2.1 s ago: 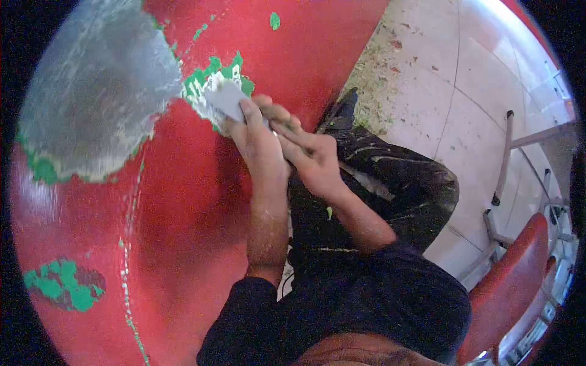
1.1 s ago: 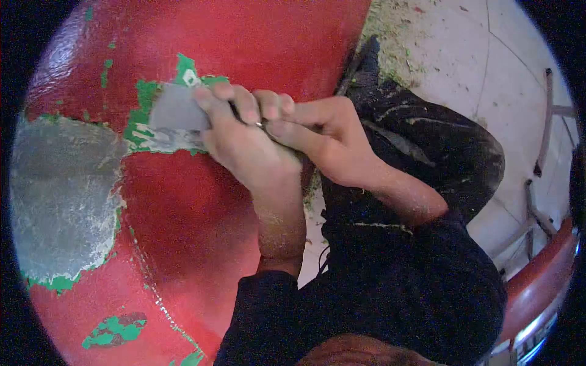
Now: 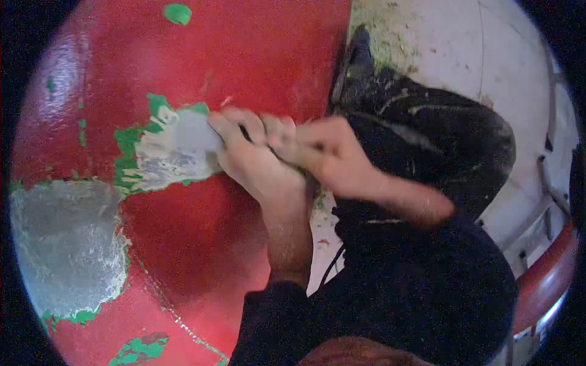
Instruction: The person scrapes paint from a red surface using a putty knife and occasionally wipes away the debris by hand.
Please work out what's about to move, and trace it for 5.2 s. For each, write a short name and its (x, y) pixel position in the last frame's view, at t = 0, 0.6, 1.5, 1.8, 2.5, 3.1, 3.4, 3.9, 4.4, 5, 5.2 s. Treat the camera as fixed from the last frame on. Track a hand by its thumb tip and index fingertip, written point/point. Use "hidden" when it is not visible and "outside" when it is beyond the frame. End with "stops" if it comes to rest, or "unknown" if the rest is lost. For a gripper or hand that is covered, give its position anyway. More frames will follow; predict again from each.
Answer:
metal putty knife: (203, 133) (194, 131) (212, 146) (208, 138) (171, 97) (172, 115) (195, 105) (185, 92) (208, 103) (204, 93) (191, 90)
left hand: (214, 123)/(243, 130) (198, 113)/(230, 122) (215, 129)/(249, 141) (208, 111)/(241, 119) (189, 88)/(222, 99) (167, 104)/(208, 103) (199, 98)/(240, 102) (188, 76)/(226, 75) (211, 88)/(248, 93) (205, 76)/(243, 82) (196, 75)/(235, 89)
right hand: (281, 150)/(288, 156) (275, 148)/(281, 156) (283, 160)/(288, 168) (282, 155)/(286, 164) (256, 125)/(258, 140) (265, 147)/(265, 150) (280, 150)/(278, 148) (274, 133)/(270, 129) (288, 146)/(284, 141) (285, 141)/(278, 132) (277, 134)/(273, 127)

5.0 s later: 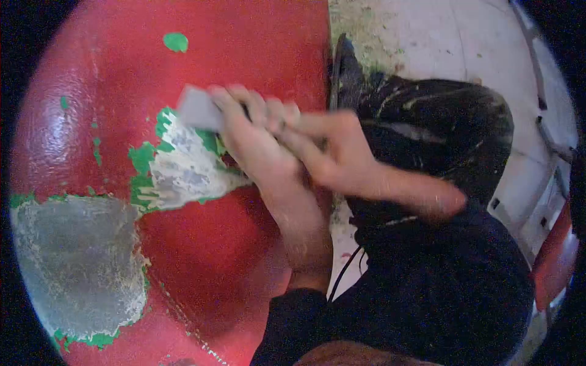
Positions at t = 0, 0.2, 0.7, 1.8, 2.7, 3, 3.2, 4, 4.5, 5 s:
metal putty knife: (207, 111) (195, 109) (189, 125) (186, 131) (194, 117) (204, 114) (200, 124) (188, 103) (189, 121) (175, 145)
left hand: (206, 96)/(240, 97) (198, 94)/(234, 102) (193, 113)/(228, 110) (184, 111)/(219, 108) (194, 99)/(233, 107) (205, 99)/(242, 103) (199, 108)/(236, 112) (186, 87)/(223, 89) (186, 101)/(222, 104) (170, 131)/(208, 131)
right hand: (287, 144)/(280, 139) (279, 139)/(275, 135) (278, 144)/(275, 144) (274, 151)/(274, 149) (280, 144)/(273, 141) (284, 138)/(275, 130) (274, 149)/(267, 140) (274, 136)/(275, 137) (272, 145)/(267, 142) (267, 174)/(270, 174)

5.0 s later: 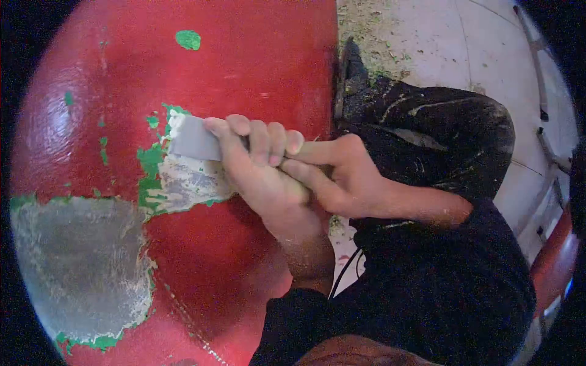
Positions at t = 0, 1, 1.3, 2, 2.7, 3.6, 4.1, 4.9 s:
metal putty knife: (201, 140) (166, 158) (181, 171) (217, 164) (394, 35) (449, 62) (415, 70) (278, 184)
left hand: (195, 125)/(236, 128) (175, 144)/(218, 149) (178, 149)/(222, 149) (212, 138)/(254, 144) (250, 151)/(195, 138) (276, 171)/(255, 138) (324, 194)/(316, 174) (285, 172)/(302, 170)
right hand: (293, 172)/(295, 172) (272, 184)/(264, 181) (276, 189)/(284, 190) (294, 177)/(296, 177) (421, 55)/(405, 51) (457, 66)/(446, 67) (433, 97)/(424, 89) (334, 200)/(326, 194)

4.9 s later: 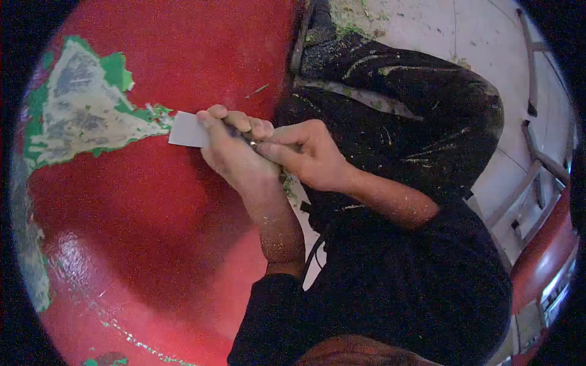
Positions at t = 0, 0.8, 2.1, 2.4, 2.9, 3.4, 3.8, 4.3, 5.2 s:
metal putty knife: (194, 131) (164, 126) (184, 133) (189, 125) (211, 135) (207, 103) (202, 132) (199, 119) (180, 112)
left hand: (204, 115)/(227, 113) (167, 110)/(198, 109) (184, 109)/(211, 117) (189, 107)/(219, 114) (212, 119)/(238, 129) (201, 106)/(236, 100) (197, 123)/(226, 120) (199, 112)/(230, 116) (181, 101)/(210, 113)
right hand: (269, 155)/(260, 148) (242, 147)/(235, 145) (257, 153)/(253, 153) (261, 151)/(258, 150) (271, 164)/(270, 162) (272, 152)/(266, 144) (269, 162)/(266, 165) (264, 157)/(260, 154) (261, 148)/(258, 143)

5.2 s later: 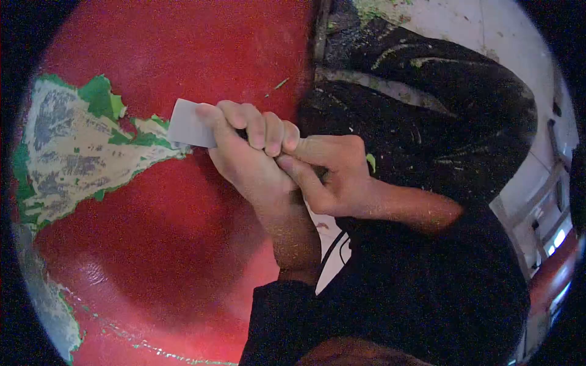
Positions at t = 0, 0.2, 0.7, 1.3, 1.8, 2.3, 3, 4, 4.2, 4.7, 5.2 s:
metal putty knife: (196, 125) (176, 118) (197, 138) (192, 127) (199, 131) (160, 136) (152, 107) (178, 115) (124, 91) (140, 83) (231, 159)
left hand: (195, 112)/(234, 125) (176, 102)/(217, 113) (197, 118)/(235, 133) (193, 110)/(236, 122) (191, 109)/(234, 123) (153, 115)/(203, 133) (156, 87)/(208, 92) (194, 92)/(242, 108) (132, 71)/(183, 76) (163, 67)/(214, 87) (245, 141)/(287, 157)
right hand: (296, 164)/(292, 158) (274, 168)/(271, 160) (278, 170)/(276, 165) (282, 163)/(279, 157) (287, 162)/(280, 155) (265, 169)/(259, 162) (261, 144)/(251, 132) (281, 163)/(277, 151) (253, 148)/(248, 133) (251, 132)/(244, 117) (310, 190)/(305, 179)

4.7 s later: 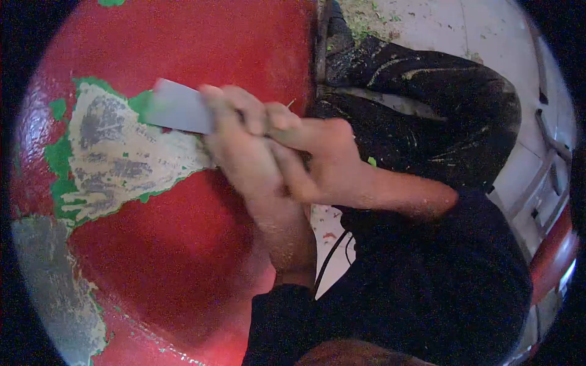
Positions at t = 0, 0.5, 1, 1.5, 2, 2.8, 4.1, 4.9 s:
metal putty knife: (187, 109) (257, 173) (210, 135) (189, 118) (167, 107) (193, 130) (164, 120) (134, 89)
left hand: (207, 99)/(248, 118) (269, 159)/(300, 171) (219, 121)/(258, 141) (209, 111)/(247, 132) (180, 87)/(226, 107) (192, 102)/(235, 124) (171, 99)/(216, 112) (161, 63)/(201, 44)
right hand: (275, 152)/(269, 141) (318, 196)/(314, 188) (285, 172)/(278, 159) (276, 167)/(269, 154) (268, 153)/(255, 130) (272, 170)/(262, 147) (267, 154)/(253, 139) (235, 110)/(216, 82)

